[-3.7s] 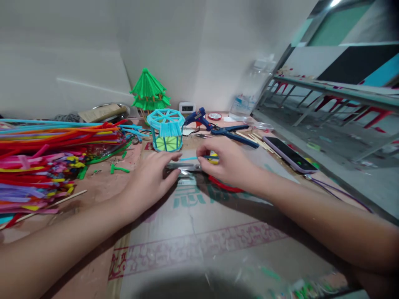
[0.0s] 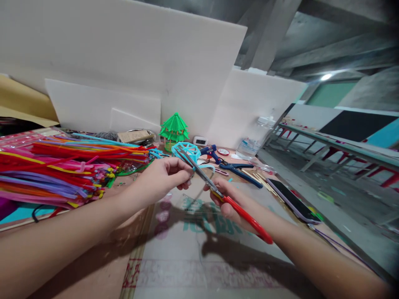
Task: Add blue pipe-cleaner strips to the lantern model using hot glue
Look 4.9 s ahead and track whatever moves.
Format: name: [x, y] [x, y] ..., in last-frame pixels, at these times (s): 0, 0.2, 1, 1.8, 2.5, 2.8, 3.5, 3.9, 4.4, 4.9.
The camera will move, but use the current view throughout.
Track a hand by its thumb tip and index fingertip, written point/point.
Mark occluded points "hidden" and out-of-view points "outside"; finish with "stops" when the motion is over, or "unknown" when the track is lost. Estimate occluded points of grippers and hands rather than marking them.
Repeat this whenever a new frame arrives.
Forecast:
red and yellow scissors: [219, 194] [220, 196] [201, 201] stops
dark blue hot glue gun: [210, 151] [210, 151] [210, 151] [210, 152] [233, 138] [231, 145] [219, 158] stops
long blue pipe cleaner: [211, 166] [210, 169] [182, 186] stops
left hand: [193, 175]/[191, 176] [194, 174]/[191, 175] [173, 152]/[167, 154] [181, 166]/[177, 168] [179, 158]/[177, 159] [178, 154]/[179, 155] [177, 157]/[179, 155] stops
right hand: [220, 211]/[210, 198] [212, 209]/[208, 197] [209, 207]/[196, 195] [211, 162]/[213, 156] [223, 143]/[223, 146] [220, 155]/[219, 157] [209, 167]/[208, 156] stops

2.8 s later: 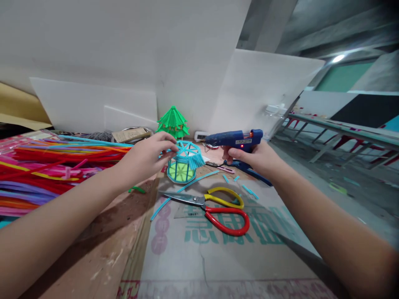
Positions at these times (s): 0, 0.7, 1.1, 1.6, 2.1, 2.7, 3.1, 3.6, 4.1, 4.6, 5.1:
dark blue hot glue gun: [237, 140] [224, 155] [222, 156] [222, 156] [223, 156] [223, 157] [224, 159] [223, 160] [241, 143] [215, 137] [210, 146]
left hand: [175, 153]/[177, 154] [174, 156]/[177, 154] [173, 156]/[177, 154] [174, 157]/[177, 155] [173, 157]/[177, 154] [172, 156]/[177, 154] [173, 157]/[177, 154] [173, 157]/[177, 154] [172, 157]/[177, 154] [168, 142]/[174, 143] [173, 144]/[178, 145]
right hand: [224, 152]/[224, 154] [212, 166]/[211, 154] [211, 166]/[211, 157] [211, 166]/[210, 155] [211, 167]/[212, 157] [213, 170]/[218, 164] [214, 172]/[217, 166] [214, 174]/[219, 167] [231, 155]/[233, 164] [212, 144]/[213, 142] [213, 153]/[213, 148]

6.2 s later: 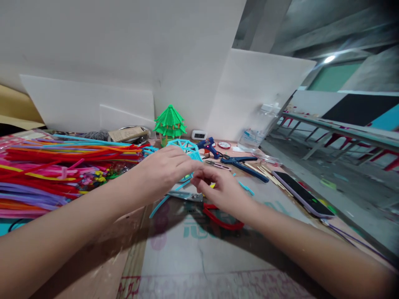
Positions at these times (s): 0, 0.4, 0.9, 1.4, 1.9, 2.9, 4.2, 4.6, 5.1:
left hand: [191, 171]/[201, 169] [179, 159]/[180, 154] [182, 160]/[183, 159] [184, 162]/[188, 159] [182, 163]/[192, 158] [183, 163]/[191, 160] [182, 160]/[190, 162] [175, 157]/[181, 155] [176, 165]/[182, 158]
right hand: [196, 180]/[194, 186] [193, 171]/[196, 179] [193, 170]/[200, 180] [193, 172]/[197, 182] [193, 172]/[198, 182] [191, 169]/[192, 180] [191, 169]/[198, 178] [198, 161]/[197, 173] [191, 170]/[185, 152]

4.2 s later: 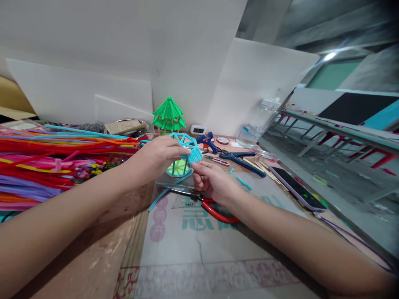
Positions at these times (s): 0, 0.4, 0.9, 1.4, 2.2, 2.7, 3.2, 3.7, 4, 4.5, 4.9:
short blue pipe-cleaner strip: [190, 159] hidden hidden hidden hidden hidden hidden [192, 138] [201, 140] [255, 128] hidden
left hand: [181, 153]/[189, 155] [174, 150]/[181, 149] [176, 158]/[182, 151] [173, 156]/[180, 154] [174, 153]/[183, 149] [176, 152]/[182, 147] [175, 151]/[181, 146] [175, 149]/[181, 143] [189, 150]/[190, 139] unknown
right hand: [191, 162]/[197, 171] [198, 155]/[196, 166] [190, 164]/[185, 146] [185, 162]/[181, 147] [183, 165]/[184, 159] [181, 163]/[181, 159] [182, 160]/[182, 158] [201, 132]/[200, 137] [207, 133]/[206, 139] [236, 136]/[239, 148] [214, 169]/[211, 174]

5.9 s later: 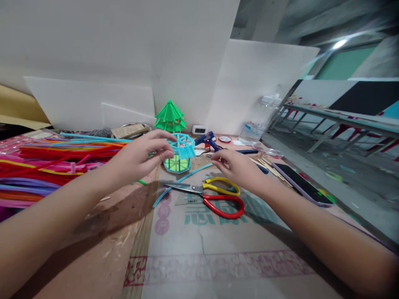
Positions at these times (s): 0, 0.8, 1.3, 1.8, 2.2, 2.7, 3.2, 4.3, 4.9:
short blue pipe-cleaner strip: hidden hidden hidden hidden hidden hidden hidden [194, 180] [192, 198]
right hand: [214, 162]/[211, 162] [220, 170]/[214, 171] [227, 157]/[223, 159] [210, 172]/[212, 171] [215, 155]/[212, 161] [215, 158]/[219, 165] [199, 177]/[194, 162] [191, 183]/[196, 182] [196, 174]/[194, 167]

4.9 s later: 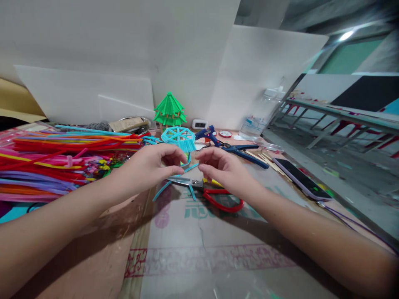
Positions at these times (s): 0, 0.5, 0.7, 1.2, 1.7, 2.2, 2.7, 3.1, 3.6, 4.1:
red and yellow scissors: [203, 185] [203, 185] [203, 185] [203, 185] [203, 185] [203, 185] [203, 185] [203, 185] [208, 186] [236, 183]
long blue pipe cleaner: [181, 174] [181, 174] [181, 174] [181, 174] [181, 174] [181, 174] [181, 174] [181, 174] [181, 174] [187, 168]
left hand: [187, 170]/[185, 167] [196, 181]/[199, 169] [195, 184]/[199, 167] [193, 181]/[198, 160] [191, 195]/[193, 186] [144, 170]/[146, 173] unknown
right hand: [196, 168]/[195, 161] [192, 189]/[195, 187] [193, 187]/[199, 189] [199, 183]/[196, 182] [228, 151]/[228, 164] [263, 117]/[267, 120] [245, 130]/[239, 137] [201, 184]/[197, 175] [209, 187]/[207, 182] [223, 167]/[224, 164]

